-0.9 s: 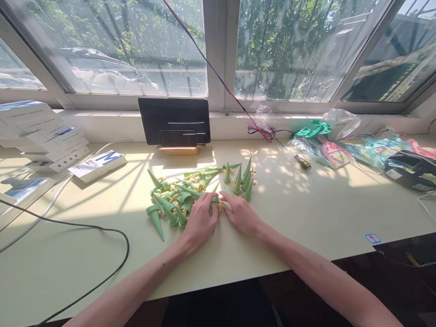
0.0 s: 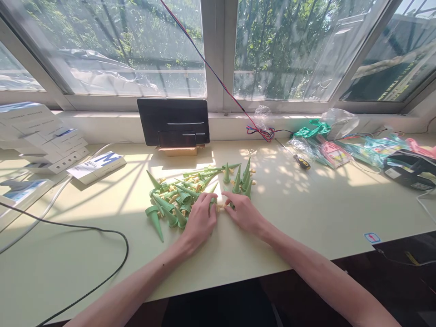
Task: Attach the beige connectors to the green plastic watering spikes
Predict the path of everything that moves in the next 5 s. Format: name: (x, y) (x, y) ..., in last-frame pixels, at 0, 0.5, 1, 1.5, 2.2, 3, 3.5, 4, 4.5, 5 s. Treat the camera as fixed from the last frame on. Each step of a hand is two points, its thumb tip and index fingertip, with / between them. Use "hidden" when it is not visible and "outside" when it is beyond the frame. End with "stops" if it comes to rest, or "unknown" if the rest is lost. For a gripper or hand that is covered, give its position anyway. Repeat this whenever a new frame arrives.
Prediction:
beige connector: (222, 206) (228, 195) (221, 200) (222, 200) (226, 195) (226, 195) (223, 197) (219, 198) stops
left hand: (213, 204)/(220, 199) (219, 202)/(221, 200) (218, 200)/(220, 204) (219, 200)/(219, 206) (216, 201)/(218, 199) (216, 203)/(219, 202) (213, 198)/(212, 193) stops
right hand: (227, 206)/(218, 196) (230, 196)/(226, 191) (224, 200)/(222, 199) (222, 203)/(221, 202) (228, 197)/(226, 196) (227, 197)/(228, 198) (226, 198)/(225, 198) (224, 199)/(222, 201) stops

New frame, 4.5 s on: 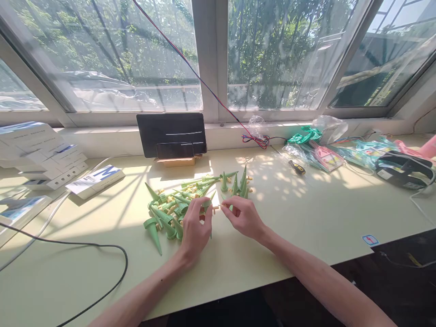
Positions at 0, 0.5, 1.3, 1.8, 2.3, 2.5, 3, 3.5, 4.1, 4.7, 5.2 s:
right hand: (223, 207)/(221, 209) (223, 210)/(221, 209) (222, 210)/(221, 211) (222, 210)/(221, 211) (221, 210)/(220, 213) (221, 209)/(222, 215) (221, 211)/(221, 211) (220, 210)/(223, 216) (221, 211)/(221, 211) (222, 209)/(224, 218) (221, 212)/(221, 214)

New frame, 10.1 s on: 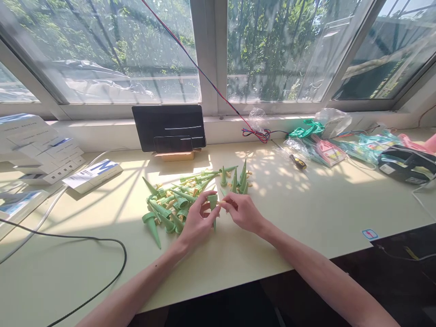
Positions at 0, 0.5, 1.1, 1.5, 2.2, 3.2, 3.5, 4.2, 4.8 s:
green plastic watering spike: (213, 205) (214, 205) (214, 205) (215, 206) (217, 203) (215, 203) (214, 203) (215, 205) (223, 206)
left hand: (222, 206)/(219, 194) (222, 207)/(220, 195) (223, 207)/(220, 195) (223, 208)/(220, 196) (224, 207)/(219, 192) (222, 206)/(216, 192) (222, 206)/(216, 193) (219, 200)/(211, 195) (219, 199)/(215, 207)
right hand: (221, 203)/(225, 210) (224, 202)/(233, 212) (222, 203)/(227, 211) (225, 202)/(232, 214) (226, 198)/(234, 212) (225, 201)/(227, 208) (225, 201)/(229, 209) (228, 197)/(226, 198) (225, 213)/(222, 210)

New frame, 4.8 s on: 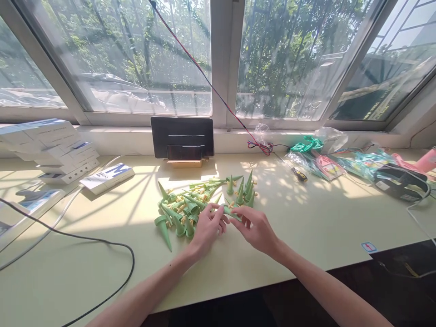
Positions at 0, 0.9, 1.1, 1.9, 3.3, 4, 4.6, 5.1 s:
green plastic watering spike: (230, 213) (254, 208) (252, 209) stops
left hand: (227, 205)/(223, 213) (232, 213)/(231, 227) (232, 213)/(231, 227) (232, 215)/(231, 229) (237, 250)/(229, 256) stops
right hand: (233, 219)/(230, 216) (255, 199)/(262, 210) (253, 199)/(261, 209) (248, 202)/(254, 211) (216, 210)/(215, 206) (217, 212)/(215, 208) (213, 217)/(214, 212) (222, 214)/(218, 212)

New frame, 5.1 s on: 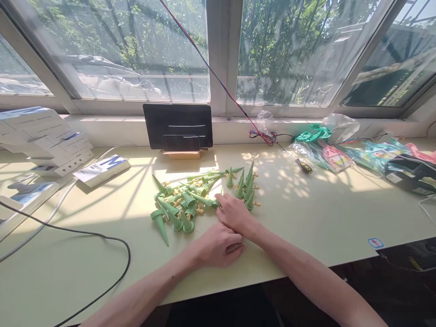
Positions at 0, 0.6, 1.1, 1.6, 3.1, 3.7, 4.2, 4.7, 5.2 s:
green plastic watering spike: (250, 201) (250, 201) (250, 201) (250, 201) (254, 200) (259, 193) stops
green plastic watering spike: hidden hidden hidden hidden (224, 205) (223, 203) (225, 204) (227, 205) (248, 231)
left hand: (239, 245)/(228, 252) (242, 249)/(230, 255) (244, 248)/(232, 254) (245, 246)/(232, 254) (230, 209)/(229, 212) (229, 209)/(229, 210) (230, 210)/(230, 212) (231, 211)/(230, 212) (238, 232)/(244, 231)
right hand: (221, 207)/(217, 205) (242, 180)/(238, 181) (253, 181)/(254, 188) (251, 172)/(259, 182) (254, 194)/(252, 192) (264, 188)/(262, 187) (241, 198)/(241, 198) (247, 197)/(243, 202) (250, 209)/(246, 209)

